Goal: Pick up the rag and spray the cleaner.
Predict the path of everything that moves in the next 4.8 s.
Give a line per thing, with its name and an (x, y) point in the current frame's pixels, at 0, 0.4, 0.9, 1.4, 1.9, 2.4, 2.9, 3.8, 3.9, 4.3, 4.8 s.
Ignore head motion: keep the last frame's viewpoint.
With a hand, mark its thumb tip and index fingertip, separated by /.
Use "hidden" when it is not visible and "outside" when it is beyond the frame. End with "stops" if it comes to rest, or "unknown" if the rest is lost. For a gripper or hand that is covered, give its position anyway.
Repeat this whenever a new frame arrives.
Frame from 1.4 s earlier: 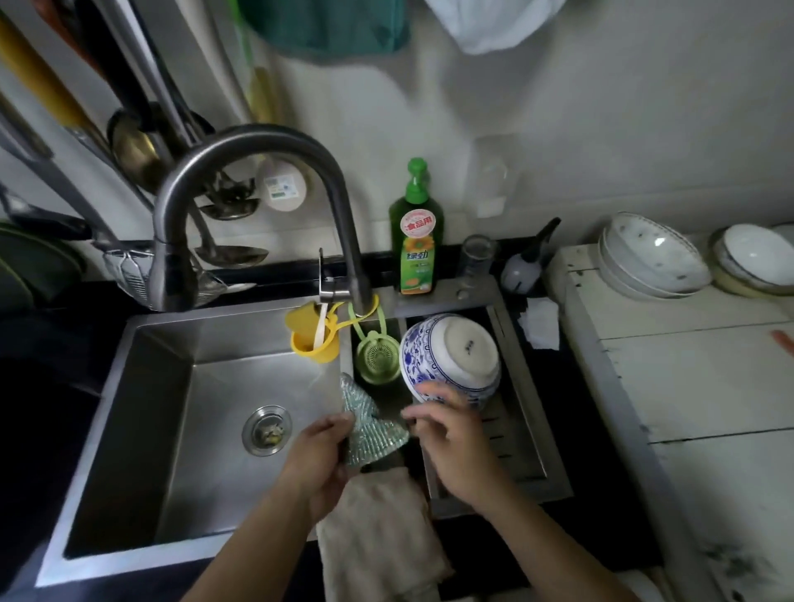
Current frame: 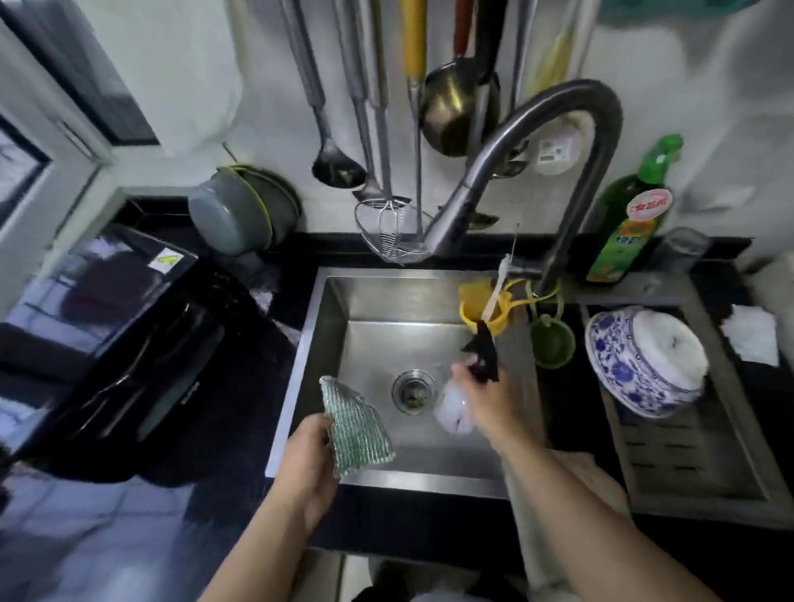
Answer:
green striped scouring rag: (355, 428) (306, 412) (332, 380) (346, 366) (346, 349) (338, 353) (348, 368) (339, 392) (336, 386) (334, 371) (339, 365)
white spray bottle with black nozzle: (462, 397) (421, 407) (400, 470) (391, 465) (396, 471) (413, 476) (429, 471) (394, 476) (394, 473) (397, 486) (418, 500)
left hand: (330, 426)/(350, 425) (301, 407)/(300, 405) (315, 364)/(340, 364) (329, 358)/(357, 351) (313, 338)/(343, 334) (330, 365)/(339, 343) (323, 370)/(344, 373) (323, 367)/(352, 365) (319, 364)/(348, 360) (304, 345)/(339, 341) (297, 339)/(334, 334)
right hand: (450, 365)/(457, 372) (414, 365)/(423, 370) (353, 417)/(355, 407) (357, 398)/(361, 399) (361, 403)/(369, 407) (378, 405)/(376, 404) (393, 413)/(387, 398) (344, 405)/(344, 409) (347, 405)/(355, 412) (349, 423)/(351, 420) (372, 431)/(375, 429)

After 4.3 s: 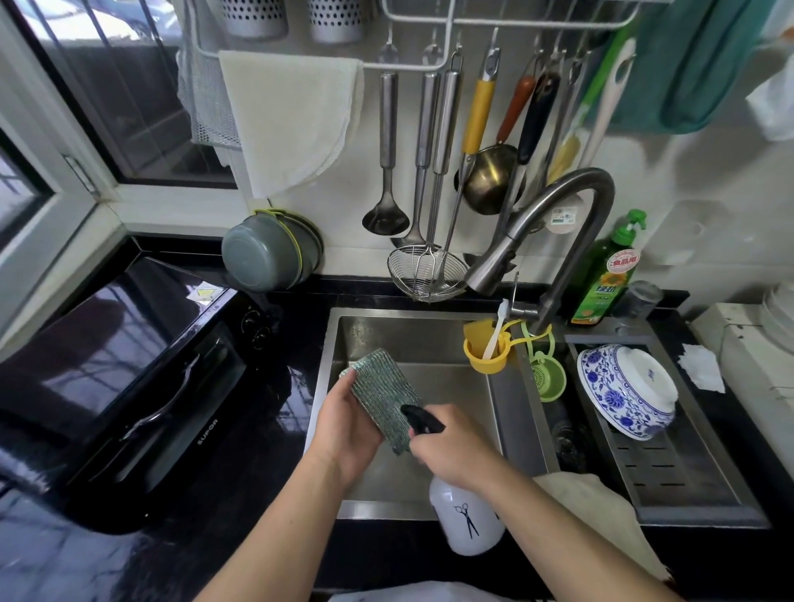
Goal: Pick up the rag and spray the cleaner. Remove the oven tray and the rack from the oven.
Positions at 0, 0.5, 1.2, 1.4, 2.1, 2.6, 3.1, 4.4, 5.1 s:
green striped scouring rag: (385, 397) (385, 392) (418, 424) (389, 467) outside outside outside (401, 387) (418, 401)
white spray bottle with black nozzle: (462, 501) (479, 516) (551, 464) (530, 466) outside outside stops
left hand: (357, 373)/(387, 369) (348, 367)/(377, 363) (393, 420)/(403, 418) (370, 470)/(380, 461) outside outside outside (397, 400)/(419, 378) (407, 408)/(424, 384)
right hand: (418, 441)/(416, 439) (437, 449)/(436, 448) (528, 418)/(527, 415) (507, 424)/(508, 423) outside outside outside (410, 410)/(403, 408) (420, 380)/(425, 387)

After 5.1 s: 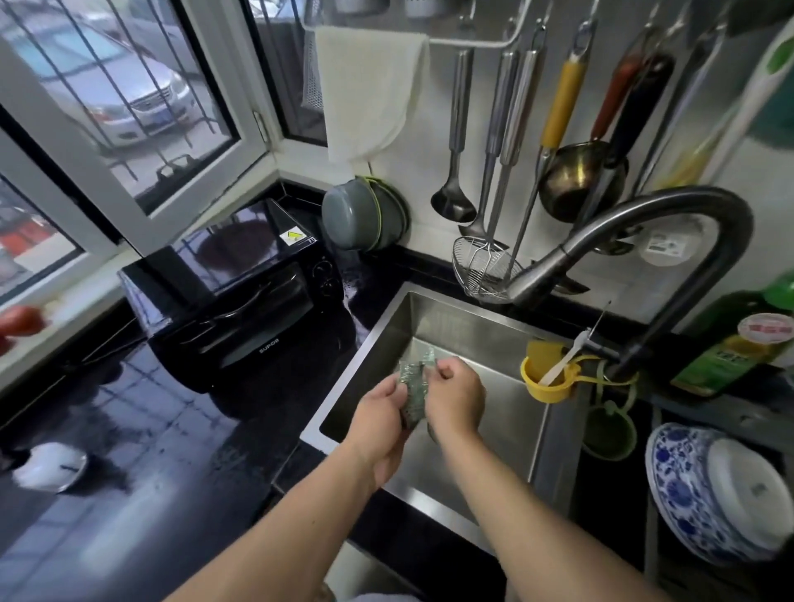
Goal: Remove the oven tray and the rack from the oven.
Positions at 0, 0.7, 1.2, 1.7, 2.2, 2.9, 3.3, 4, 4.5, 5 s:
green striped scouring rag: (414, 387) (394, 405) (382, 376) (363, 389) (370, 412) (355, 397) (360, 393) (365, 397) (378, 419) (347, 460)
black glass oven door: (248, 323) (248, 323) (247, 317) (262, 360) (269, 404) (257, 398) (268, 407) (271, 398) stops
metal baking tray: hidden hidden hidden (220, 335) (220, 335) (220, 335) (220, 335) (232, 335) (246, 356) (157, 508)
left hand: (400, 389)/(425, 374) (355, 408)/(374, 400) (237, 332)/(229, 297) (267, 403)/(269, 365) (278, 468)/(262, 420) (214, 438)/(227, 418) (249, 461)/(261, 449) (218, 350)/(217, 347) (235, 387)/(235, 377) (133, 597)/(120, 571)
right hand: (426, 369)/(427, 378) (431, 396)/(432, 400) (392, 359)/(386, 356) (373, 370)/(369, 372) (380, 391)/(375, 395) (363, 378)/(357, 380) (370, 375)/(366, 376) (376, 379)/(373, 380) (390, 400)/(384, 403) (354, 438)/(349, 441)

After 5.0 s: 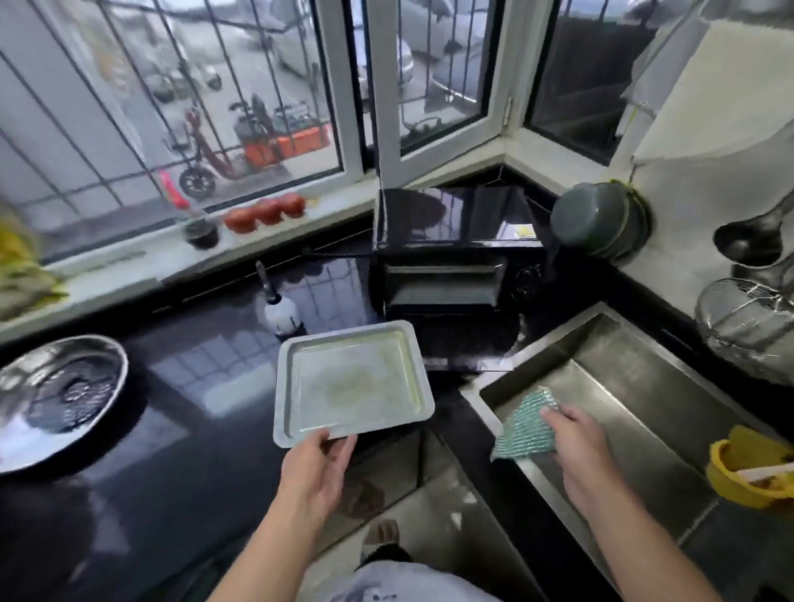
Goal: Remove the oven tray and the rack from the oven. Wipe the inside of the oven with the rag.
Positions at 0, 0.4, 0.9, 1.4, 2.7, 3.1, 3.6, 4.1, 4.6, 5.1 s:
green striped scouring rag: (526, 428) (457, 423) (444, 415) (518, 392) (465, 417) (458, 414) (470, 409) (471, 379) (434, 371) (400, 308)
metal baking tray: (352, 381) (265, 420) (273, 405) stops
wire oven rack: (444, 269) (444, 269) (444, 269) (444, 269) (278, 400) (265, 407) (271, 418) (328, 348) stops
left hand: (334, 433)/(329, 409) (236, 478)/(237, 464) (251, 469)/(264, 475) (400, 305)/(409, 312) (251, 438)/(264, 435) (251, 459)/(256, 455) (246, 470)/(257, 486) (430, 369)/(451, 376) (407, 370)/(413, 366) (387, 319)/(376, 327)
right hand: (541, 413)/(535, 413) (470, 407)/(466, 406) (455, 397)/(451, 397) (532, 377)/(527, 378) (481, 402)/(473, 401) (472, 397)/(463, 397) (483, 394)/(475, 393) (513, 364)/(496, 363) (469, 364)/(461, 354) (409, 320)/(404, 304)

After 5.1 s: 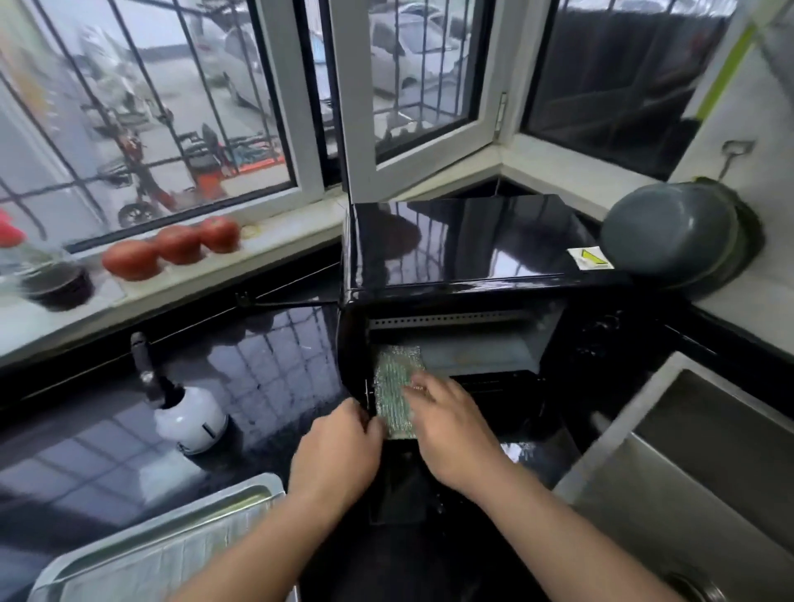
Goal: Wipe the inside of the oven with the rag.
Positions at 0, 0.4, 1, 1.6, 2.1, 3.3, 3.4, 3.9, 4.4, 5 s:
green striped scouring rag: (398, 390) (441, 372) (435, 392) (429, 329) (388, 356) (397, 351) (400, 330) (396, 341) (434, 351) (446, 334)
left hand: (380, 414)/(361, 430) (369, 317)/(394, 253) (368, 312)/(393, 252) (372, 317)/(379, 258) (373, 317)/(378, 259) (368, 313)/(371, 253) stops
right hand: (416, 411)/(404, 382) (445, 408)/(428, 366) (443, 359)/(434, 342) (412, 354)/(413, 320) (398, 388)/(377, 378) (400, 381)/(389, 372) (385, 358)/(381, 356) (388, 378)/(380, 377) (436, 382)/(416, 356) (447, 366)/(427, 345)

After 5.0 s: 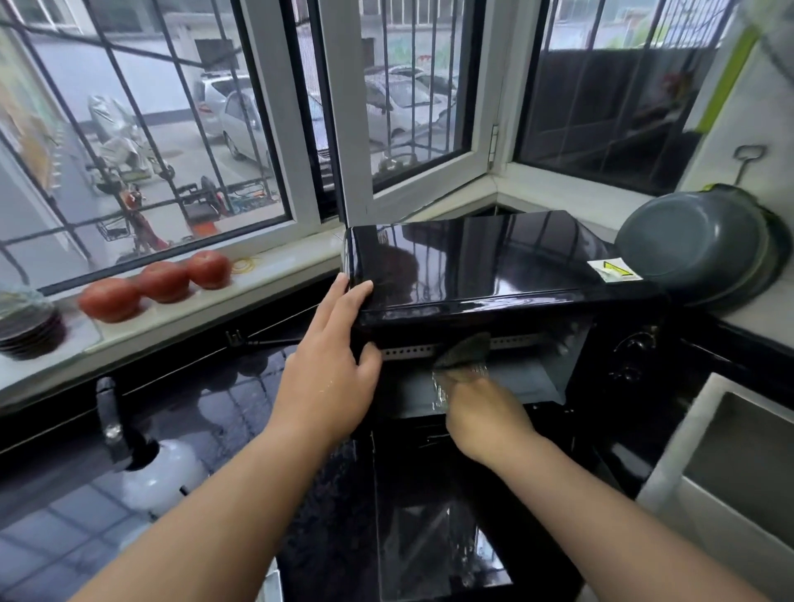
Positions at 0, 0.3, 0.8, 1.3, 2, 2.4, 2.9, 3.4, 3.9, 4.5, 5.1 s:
green striped scouring rag: (460, 365) (485, 372) (452, 372) (512, 359) (539, 375) (529, 362) (521, 348) (415, 391) (452, 365) (419, 367) (406, 401)
right hand: (465, 402)/(440, 378) (504, 386)/(480, 376) (461, 420)/(430, 392) (513, 395)/(495, 376) (531, 421)/(519, 388) (530, 408)/(514, 383) (519, 384)/(503, 369) (426, 438)/(408, 421) (447, 397)/(434, 381) (422, 406)/(414, 398) (416, 439)/(392, 432)

